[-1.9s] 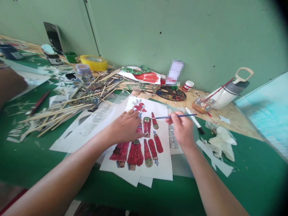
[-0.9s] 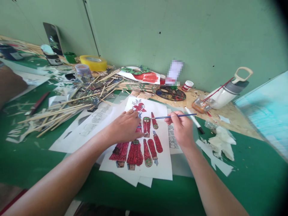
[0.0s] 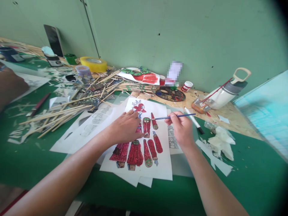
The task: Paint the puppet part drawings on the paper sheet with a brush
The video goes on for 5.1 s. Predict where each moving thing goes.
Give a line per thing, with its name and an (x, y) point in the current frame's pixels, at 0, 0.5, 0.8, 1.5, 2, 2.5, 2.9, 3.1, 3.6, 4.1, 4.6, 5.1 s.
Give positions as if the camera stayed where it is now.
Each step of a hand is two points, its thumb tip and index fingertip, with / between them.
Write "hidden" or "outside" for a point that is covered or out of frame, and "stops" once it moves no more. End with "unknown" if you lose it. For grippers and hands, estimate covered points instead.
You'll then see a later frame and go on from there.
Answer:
left hand: (144, 133)/(138, 127) (143, 133)/(137, 128) (143, 133)/(138, 127) (144, 133)/(137, 127) (143, 133)/(137, 128) (143, 133)/(137, 128) (143, 132)/(137, 127) (143, 132)/(137, 128) (142, 133)/(137, 127) (141, 134)/(137, 127) (144, 138)/(138, 128) (143, 139)/(137, 127)

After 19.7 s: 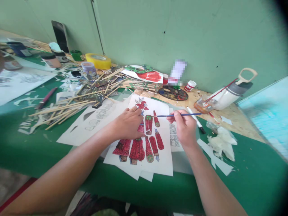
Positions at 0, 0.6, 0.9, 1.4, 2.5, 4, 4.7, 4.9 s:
blue paintbrush: (179, 115) (175, 116) (173, 117) (176, 115) (180, 115) (175, 140) stops
left hand: (146, 136)/(140, 124) (148, 134)/(140, 124) (148, 134)/(139, 124) (149, 133)/(140, 124) (146, 133)/(141, 123) (129, 130)/(126, 121) (129, 130)/(126, 120) (127, 125)/(126, 118)
right hand: (175, 111)/(171, 115) (172, 112)/(168, 116) (170, 112)/(168, 117) (174, 111)/(170, 115) (174, 112)/(168, 107) (172, 143)/(167, 133) stops

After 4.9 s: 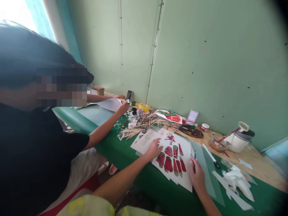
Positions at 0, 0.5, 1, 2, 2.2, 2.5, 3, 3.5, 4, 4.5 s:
blue paintbrush: (194, 162) (196, 161) (199, 166) (201, 161) (202, 158) (202, 158) (205, 154) (203, 145) (208, 144) (204, 146)
left hand: (163, 145)/(161, 141) (162, 143)/(160, 139) (160, 149)/(163, 146) (164, 142)/(166, 144) (164, 142)/(166, 144) (168, 141)/(167, 144) (168, 143)/(168, 146) (167, 145)/(169, 145) stops
right hand: (191, 161)/(189, 159) (193, 160)/(190, 157) (195, 167)/(193, 161) (197, 162)/(195, 156) (198, 160)/(195, 154) (198, 160)/(195, 154) (201, 153)/(198, 151) (201, 142)/(197, 141) (208, 142)/(204, 141) (201, 143)/(198, 141)

